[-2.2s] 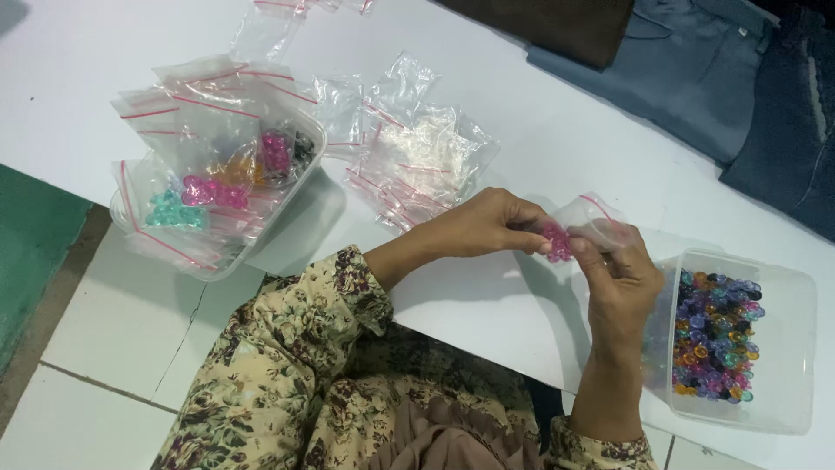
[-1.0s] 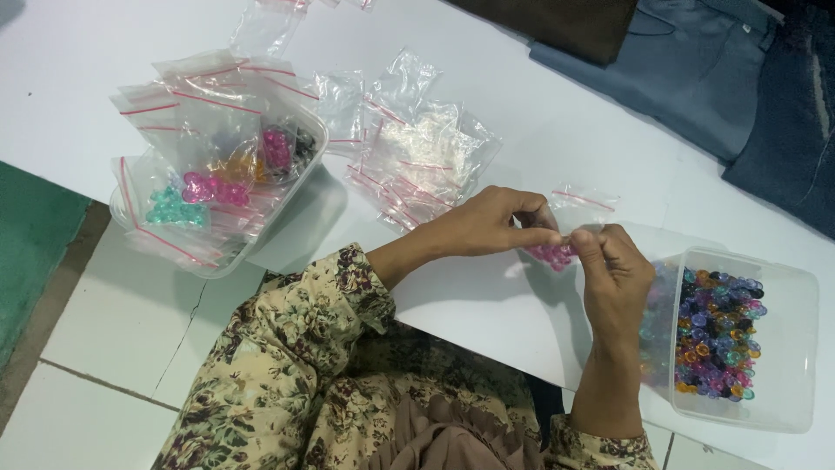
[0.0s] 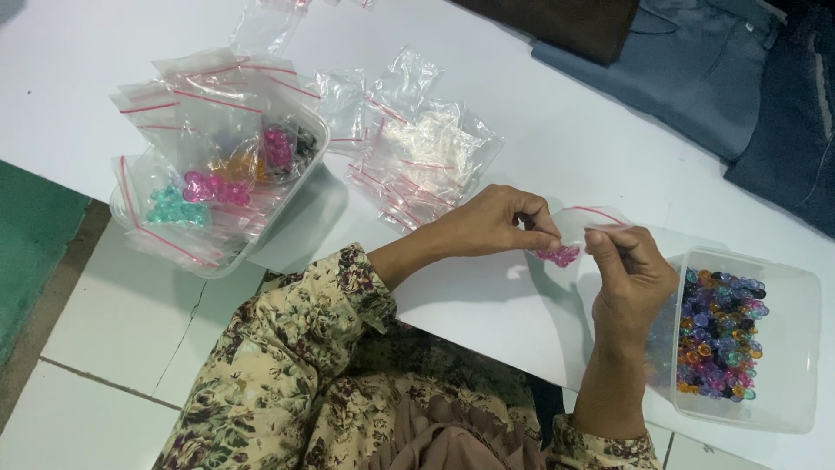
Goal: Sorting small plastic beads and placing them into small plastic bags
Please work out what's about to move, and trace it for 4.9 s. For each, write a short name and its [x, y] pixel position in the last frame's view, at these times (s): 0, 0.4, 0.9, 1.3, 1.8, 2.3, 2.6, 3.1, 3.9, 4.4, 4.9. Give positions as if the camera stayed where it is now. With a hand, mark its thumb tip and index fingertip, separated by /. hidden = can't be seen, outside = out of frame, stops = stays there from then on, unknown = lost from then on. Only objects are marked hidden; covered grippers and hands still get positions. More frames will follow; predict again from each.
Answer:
small zip bag of pink beads: [577, 236] [572, 239] [563, 236] [562, 231] [564, 234] [556, 236] [538, 228] [409, 217] [227, 215] [179, 231] [179, 231]
left hand: [558, 249]/[552, 244] [558, 258]/[547, 253] [564, 232]/[564, 227] [563, 229]/[562, 227] [561, 236]/[559, 234] [560, 234]/[558, 230] [543, 206]/[553, 224] [232, 260]/[217, 248] [211, 213]/[207, 191] [634, 340]/[659, 335] [682, 295]/[690, 301]
right hand: [590, 230]/[596, 236] [589, 230]/[599, 233] [537, 243]/[553, 236] [579, 232]/[589, 230] [583, 230]/[591, 224] [584, 235]/[590, 233] [580, 225]/[582, 225] [438, 202]/[439, 206] [358, 270]/[354, 239] [667, 413]/[664, 392] [733, 360]/[748, 316]

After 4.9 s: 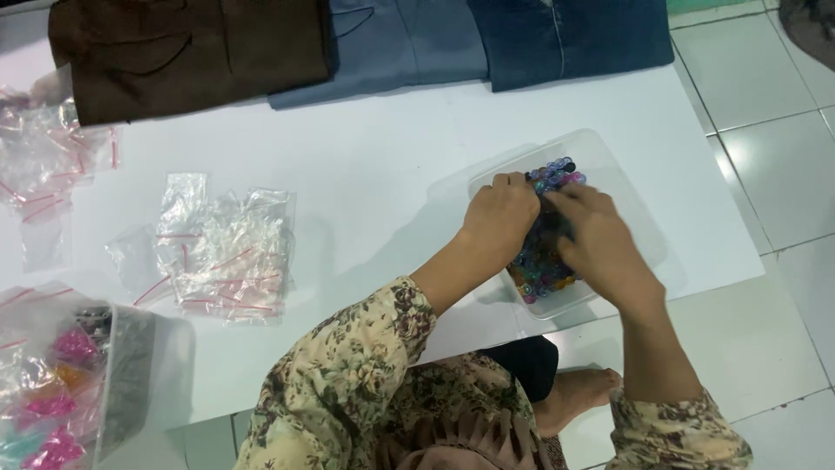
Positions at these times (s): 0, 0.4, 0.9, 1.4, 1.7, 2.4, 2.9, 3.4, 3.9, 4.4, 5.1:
left hand: [505, 210]/[510, 212] [506, 219]/[502, 225] [516, 224]/[508, 225] [511, 212]/[508, 211] [508, 212]/[511, 214] [367, 249]/[367, 236] [465, 233]/[469, 220] [514, 222]/[511, 228] [501, 228]/[503, 208] [366, 271]/[365, 259] [502, 223]/[507, 227]
right hand: [558, 239]/[549, 196] [552, 251]/[544, 230] [538, 246]/[541, 234] [534, 234]/[534, 227] [550, 234]/[540, 217] [391, 255]/[393, 243] [500, 241]/[500, 231] [536, 251]/[539, 244] [515, 242]/[524, 233] [387, 270]/[389, 260] [522, 252]/[531, 243]

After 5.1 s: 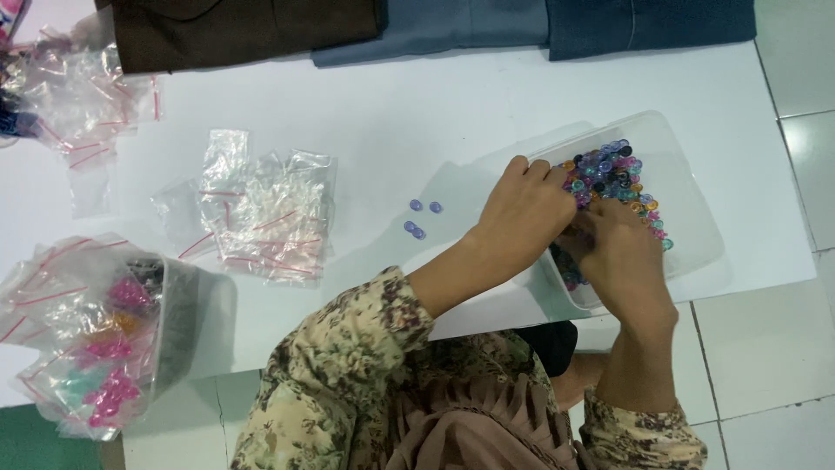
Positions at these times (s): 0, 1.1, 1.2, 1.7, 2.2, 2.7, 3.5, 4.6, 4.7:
translucent purple bead: hidden [472, 256] [446, 256] [436, 254] [427, 251] stops
left hand: [548, 204]/[553, 209] [424, 253]/[418, 240] [408, 258]/[402, 246] [453, 225]/[455, 212] [544, 197]/[550, 203] [535, 201]/[547, 203] [420, 235]/[418, 226] [562, 233]/[568, 252] [563, 233]/[568, 250]
right hand: [565, 236]/[574, 227] [468, 265]/[465, 251] [441, 263]/[435, 251] [493, 259]/[489, 248] [552, 249]/[558, 239] [555, 244]/[559, 238] [439, 251]/[437, 243] [602, 244]/[599, 240] [602, 245]/[596, 241]

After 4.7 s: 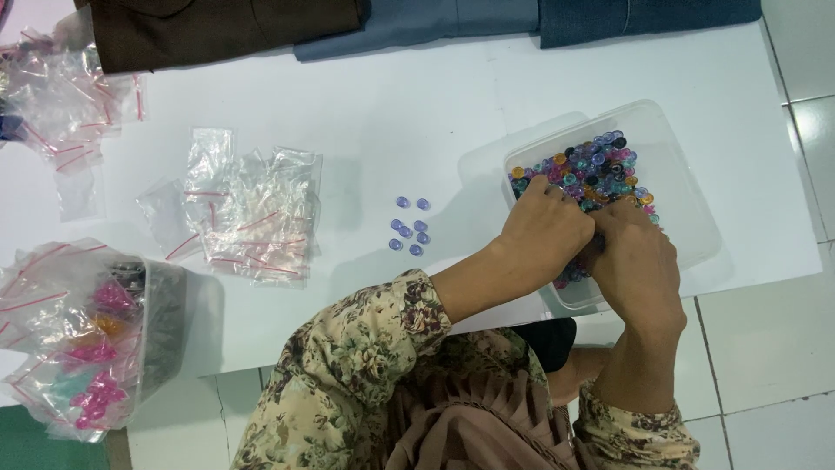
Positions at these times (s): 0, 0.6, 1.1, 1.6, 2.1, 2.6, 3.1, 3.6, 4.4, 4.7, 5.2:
small clear zip bag with red seal: hidden hidden hidden hidden hidden [165, 242] [254, 259] [335, 189] [339, 211] [329, 196] [339, 194]
translucent purple bead: [423, 204] [423, 204] [423, 204] [423, 204] [423, 204] [423, 204] [423, 204] [423, 204] [423, 204] [423, 204] [411, 183]
left hand: [554, 228]/[559, 246] [566, 219]/[566, 240] [411, 221]/[409, 214] [330, 226]/[328, 213] [207, 299]/[188, 280] [197, 309]/[175, 291] [256, 267]/[248, 257] [347, 186]/[330, 190] [366, 228]/[345, 178] [357, 214]/[331, 169] [362, 210]/[339, 171]
right hand: [593, 241]/[587, 236] [607, 238]/[586, 205] [431, 244]/[427, 235] [350, 226]/[346, 216] [190, 252]/[174, 236] [161, 247]/[160, 246] [264, 261]/[259, 248] [334, 205]/[332, 192] [337, 222]/[332, 217] [376, 177]/[375, 169] [394, 216]/[402, 206]

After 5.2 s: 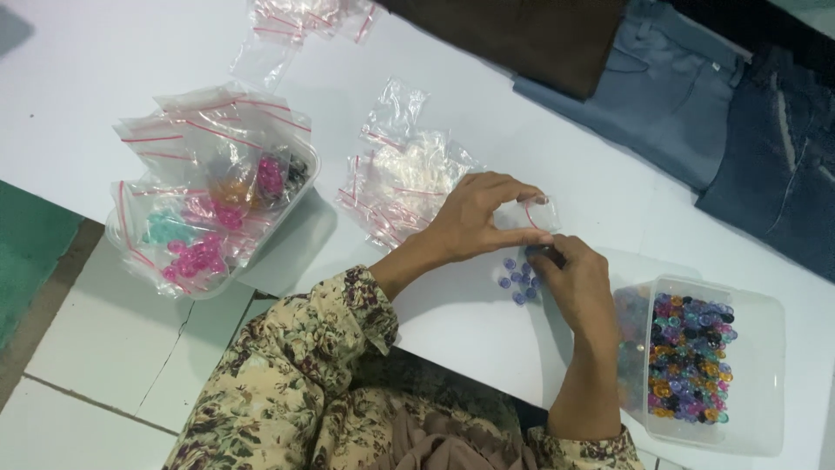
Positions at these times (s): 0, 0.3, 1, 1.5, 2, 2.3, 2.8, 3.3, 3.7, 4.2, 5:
translucent purple bead: [564, 246] [582, 223] [558, 230] hidden hidden hidden hidden hidden hidden hidden hidden
translucent purple bead: [515, 277] [515, 277] [515, 277] [515, 277] [515, 277] [515, 277] [515, 277] [515, 277] [515, 277] [515, 277] [548, 251]
right hand: [529, 257]/[538, 253] [573, 227]/[586, 218] [588, 235]/[595, 224] [497, 263]/[500, 258] [519, 260]/[531, 250] [572, 230]/[578, 218] [573, 232]/[581, 220] [522, 269]/[528, 254] [533, 261]/[542, 254] [554, 240]/[568, 221] [501, 289]/[500, 270]

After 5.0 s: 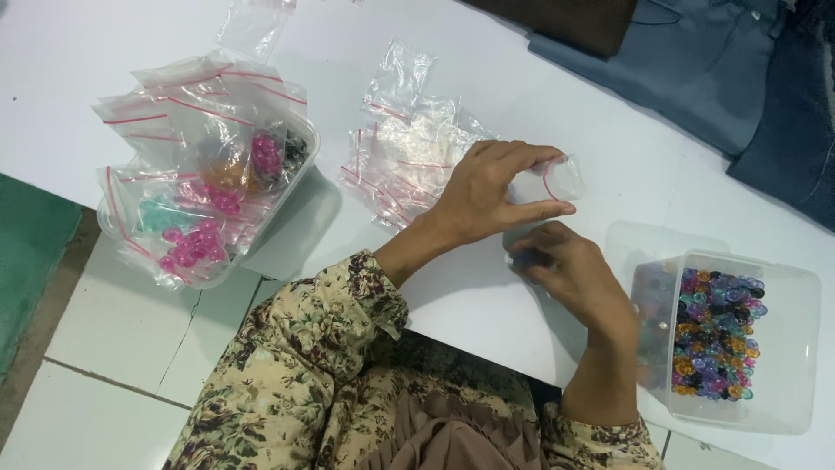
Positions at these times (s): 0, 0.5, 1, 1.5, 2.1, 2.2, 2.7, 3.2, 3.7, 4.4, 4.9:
small clear zip bag with red seal: [544, 181] [548, 198] [548, 204] [546, 200] [539, 177] [541, 181] [545, 210] [549, 213] [547, 209] [577, 182] [582, 176]
translucent purple bead: [569, 229] [592, 209] [580, 210] hidden hidden hidden hidden hidden hidden hidden hidden
left hand: [565, 211]/[558, 156] [565, 225]/[564, 168] [565, 229]/[563, 174] [564, 223]/[560, 170] [559, 207]/[553, 150] [559, 210]/[555, 155] [560, 234]/[557, 184] [559, 243]/[570, 189] [561, 188]/[589, 183] [556, 195]/[557, 187] [554, 201]/[554, 198]
right hand: [516, 271]/[515, 251] [586, 210]/[597, 196] [578, 216]/[589, 197] [588, 214]/[595, 202] [524, 279]/[528, 262] [530, 272]/[526, 254] [571, 228]/[580, 209] [600, 210]/[603, 201] [536, 227]/[572, 172] [544, 209]/[552, 210] [556, 203]/[564, 200]

